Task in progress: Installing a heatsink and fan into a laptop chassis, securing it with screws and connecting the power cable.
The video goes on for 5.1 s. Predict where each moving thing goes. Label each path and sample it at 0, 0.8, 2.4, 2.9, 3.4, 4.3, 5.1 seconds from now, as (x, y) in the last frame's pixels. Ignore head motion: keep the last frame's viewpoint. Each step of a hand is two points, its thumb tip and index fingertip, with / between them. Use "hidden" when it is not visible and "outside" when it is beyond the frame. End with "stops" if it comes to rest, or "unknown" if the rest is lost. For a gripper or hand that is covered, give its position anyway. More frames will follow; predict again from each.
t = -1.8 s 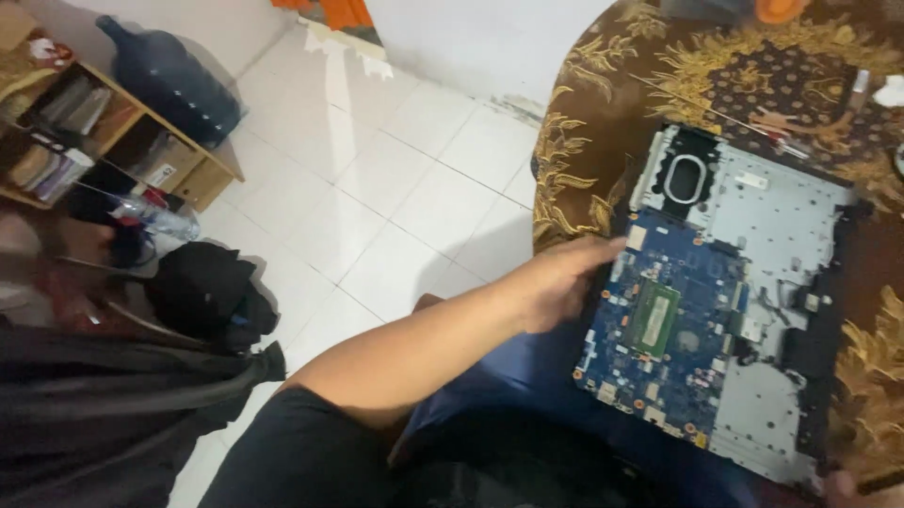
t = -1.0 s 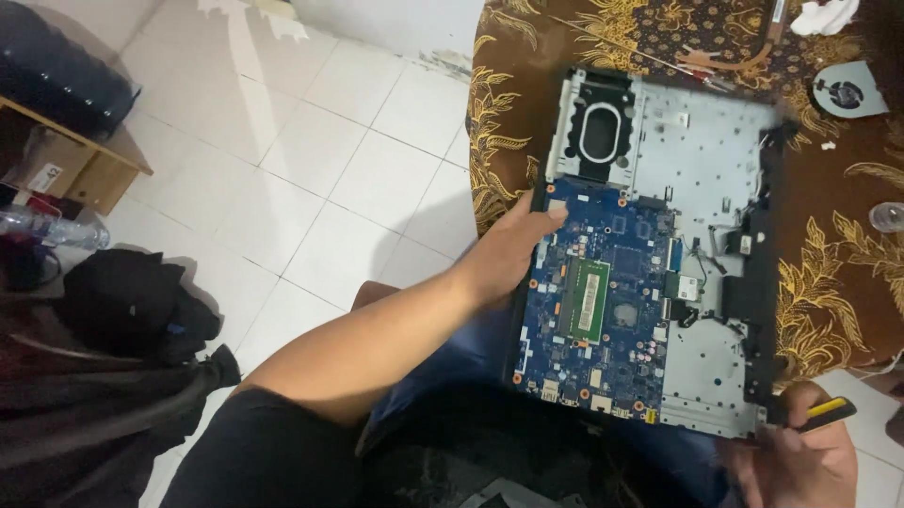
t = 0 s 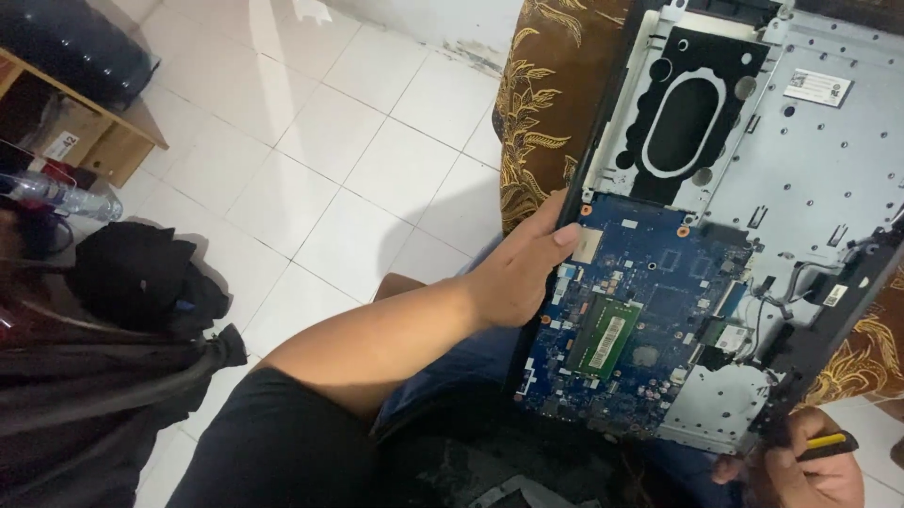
open laptop chassis with blue motherboard: (713, 247) (711, 237) (697, 254) (704, 254) (721, 216) (713, 224) (698, 221)
left hand: (573, 221)/(618, 194) (592, 243)/(628, 182) (580, 202)/(609, 147) (585, 205)/(598, 138) (593, 193)/(588, 132) (562, 146)/(611, 141) (568, 178)/(574, 169)

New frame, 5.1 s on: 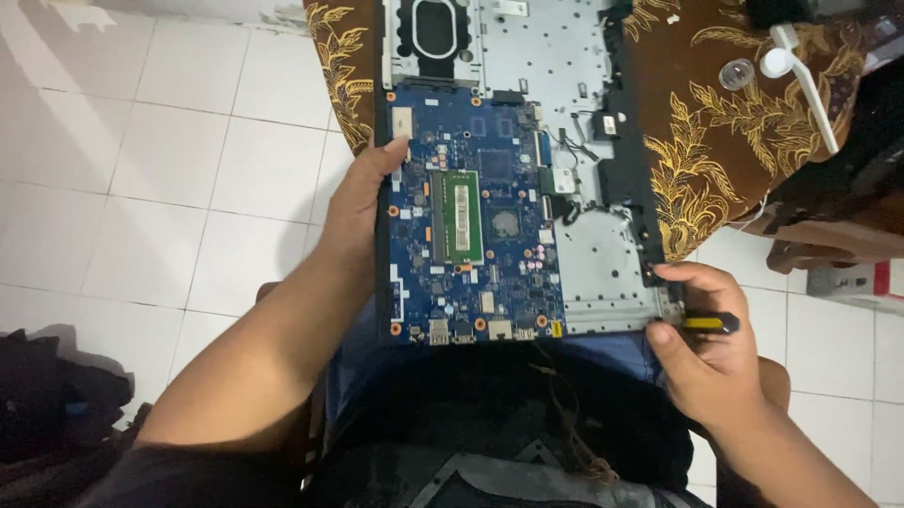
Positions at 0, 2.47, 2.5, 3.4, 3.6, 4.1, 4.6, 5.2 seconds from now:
open laptop chassis with blue motherboard: (516, 155) (481, 113) (479, 111) (450, 138) (487, 144) (528, 187) (575, 205) (524, 177)
yellow and black screwdriver: (702, 323) outside outside (769, 391) (784, 314) (801, 265) (843, 211) (699, 62)
left hand: (400, 143)/(411, 150) (247, 100)/(318, 69) (246, 99)/(316, 71) (263, 120)/(339, 105) (310, 149)/(379, 129) (176, 112)/(348, 76) (176, 170)/(397, 159) (288, 198)/(367, 188)
right hand: (658, 325)/(670, 276) (623, 379)/(674, 332) (623, 379)/(674, 332) (671, 338)/(732, 274) (720, 314)/(712, 226) (713, 282)/(696, 212) (792, 176)/(798, 157) (684, 62)/(678, 60)

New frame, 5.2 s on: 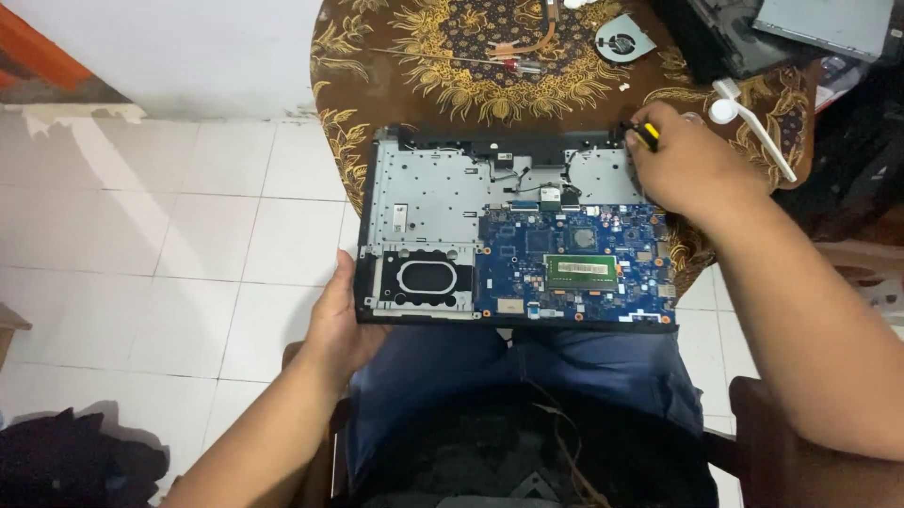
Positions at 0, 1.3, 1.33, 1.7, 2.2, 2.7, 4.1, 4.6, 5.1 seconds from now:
open laptop chassis with blue motherboard: (518, 229) (512, 189) (512, 188) (508, 182) (518, 195) (515, 180) stops
yellow and black screwdriver: (647, 133) (632, 26) (631, 24) (627, 29) (620, 13) (659, 192) (649, 278) (650, 280) (642, 272)
copper heat-pipe heatsink: (542, 42) (542, 42) (542, 42) outside outside (622, 131) (611, 219) (587, 201) (591, 199)
left hand: (343, 253)/(401, 245) (349, 142)/(422, 163) (349, 141)/(421, 161) (347, 135)/(420, 160) (382, 167)/(401, 149) (406, 222)/(379, 89) (533, 198)/(553, 186) (547, 206)/(557, 195) (554, 218)/(561, 196)
right hand: (631, 135)/(634, 133) (622, 40)/(624, 35) (621, 41)/(624, 31) (622, 42)/(618, 36) (629, 30)/(646, 22) (680, 195)/(636, 158) (684, 271)/(623, 242) (681, 268)/(622, 242) (668, 245)/(618, 235)

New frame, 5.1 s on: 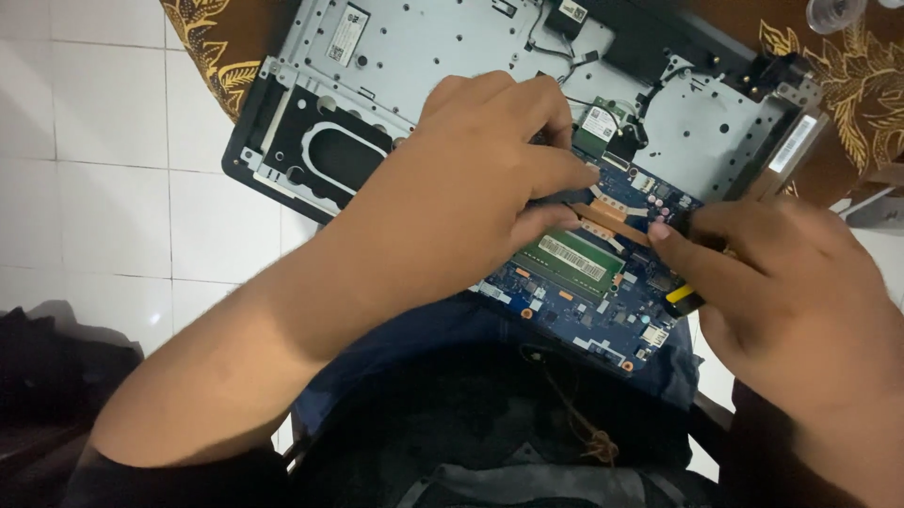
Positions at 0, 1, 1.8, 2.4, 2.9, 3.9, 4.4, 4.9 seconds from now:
yellow and black screwdriver: (684, 298) (678, 271) (852, 201) outside outside (871, 251) (865, 218) (851, 224)
copper heat-pipe heatsink: (647, 237) (640, 236) (671, 239) (679, 244) (674, 242) stops
left hand: (565, 219)/(583, 184) (560, 218)/(574, 193) (563, 219)/(580, 197) (566, 224)/(581, 196) (568, 211)/(571, 195) (557, 206)/(561, 186) (556, 204)/(556, 191) (560, 197)/(553, 191)
right hand: (735, 258)/(660, 234) (644, 255)/(651, 222) (738, 185)/(784, 127) outside outside/(886, 190) (877, 271)/(873, 201) outside outside

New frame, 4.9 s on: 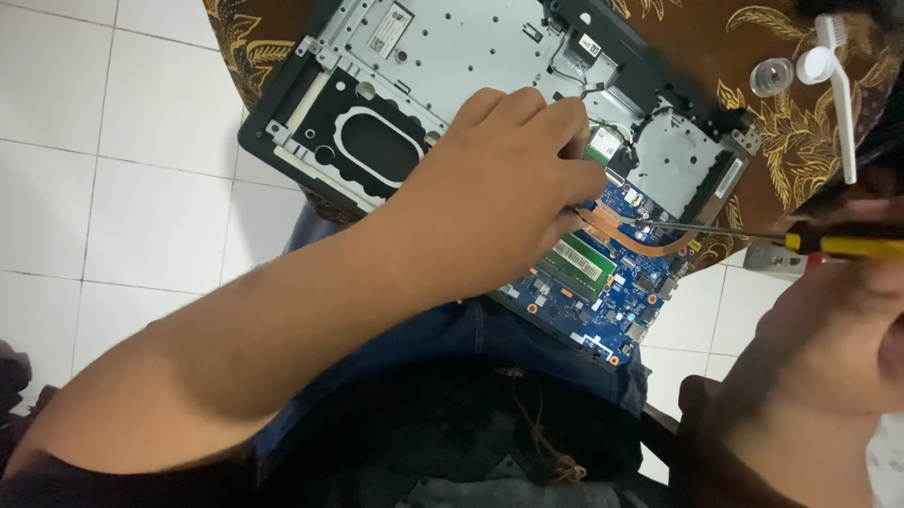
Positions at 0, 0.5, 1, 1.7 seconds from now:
yellow and black screwdriver: (798, 243) (816, 225) (836, 225) (870, 227)
copper heat-pipe heatsink: (655, 251) (656, 250) (677, 251) (677, 251)
left hand: (574, 206)/(569, 199) (529, 197)/(577, 193) (684, 225)/(721, 205) (729, 211)/(750, 199)
right hand: outside/(867, 215) outside/(858, 205) (870, 232)/outside (856, 195)/outside

